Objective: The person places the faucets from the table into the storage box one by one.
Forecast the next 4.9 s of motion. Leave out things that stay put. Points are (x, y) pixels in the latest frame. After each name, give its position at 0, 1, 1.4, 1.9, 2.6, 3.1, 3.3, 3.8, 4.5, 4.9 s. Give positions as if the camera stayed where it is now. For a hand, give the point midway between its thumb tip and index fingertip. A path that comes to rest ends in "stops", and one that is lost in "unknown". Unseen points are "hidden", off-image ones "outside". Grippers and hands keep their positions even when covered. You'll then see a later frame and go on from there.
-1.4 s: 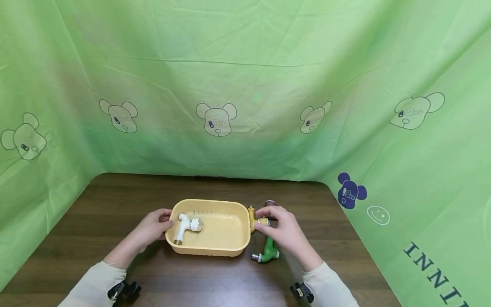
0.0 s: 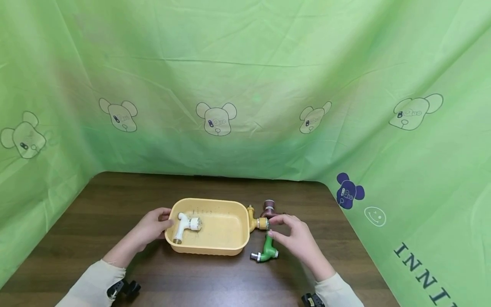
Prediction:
right hand: (282, 228) (284, 234) (285, 238) (286, 239) (286, 244) (285, 246) (285, 247) (285, 250) stops

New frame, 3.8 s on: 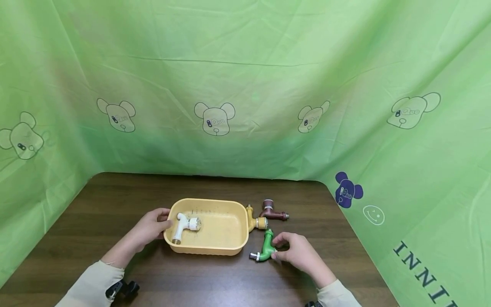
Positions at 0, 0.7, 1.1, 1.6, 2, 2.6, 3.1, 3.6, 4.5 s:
green faucet: (267, 249) (267, 248) (266, 249) (266, 248) (267, 248) (269, 245) (270, 242) (272, 235) (270, 225)
right hand: (285, 250) (284, 252) (283, 252) (284, 252) (284, 252) (286, 247) (288, 242) (290, 236) (287, 227)

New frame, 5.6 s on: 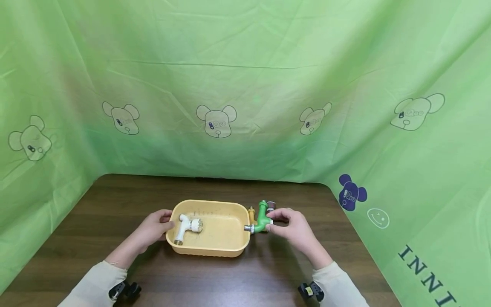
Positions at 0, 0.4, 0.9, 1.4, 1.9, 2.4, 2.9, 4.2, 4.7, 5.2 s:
green faucet: (262, 220) (258, 218) (252, 217) (248, 217) (243, 216) (239, 215) (234, 218) (225, 222) (221, 221) (217, 221)
right hand: (279, 222) (275, 220) (270, 218) (265, 219) (261, 218) (256, 215) (252, 218) (243, 222) (238, 221) (235, 221)

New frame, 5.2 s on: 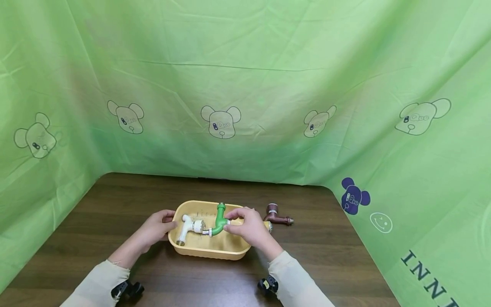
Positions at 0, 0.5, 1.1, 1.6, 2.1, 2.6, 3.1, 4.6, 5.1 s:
green faucet: (219, 222) (218, 222) (215, 222) (213, 223) (212, 224) (212, 225) (210, 224) (209, 227) (208, 229)
right hand: (238, 223) (236, 222) (232, 223) (230, 224) (229, 225) (228, 226) (227, 225) (225, 229) (224, 230)

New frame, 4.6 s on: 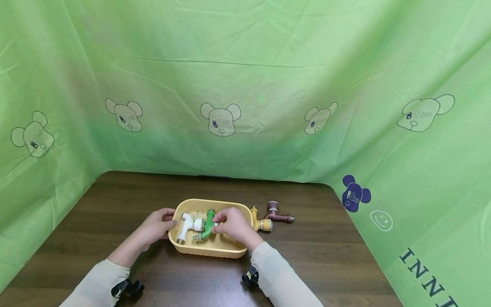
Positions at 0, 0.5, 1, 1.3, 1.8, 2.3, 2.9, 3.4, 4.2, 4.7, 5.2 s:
right hand: (225, 227) (225, 228) (225, 229) (226, 230) (226, 231) (226, 232) (226, 232) (227, 229) (228, 224) (233, 221) (241, 220)

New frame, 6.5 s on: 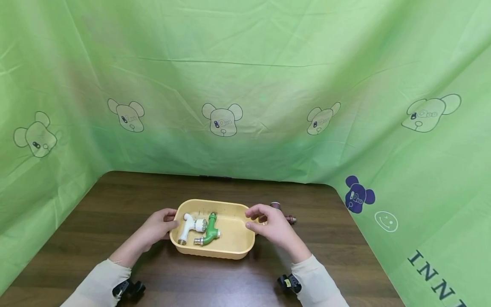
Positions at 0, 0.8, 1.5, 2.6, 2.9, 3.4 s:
right hand: (258, 220) (270, 221) (278, 219) (283, 220) stops

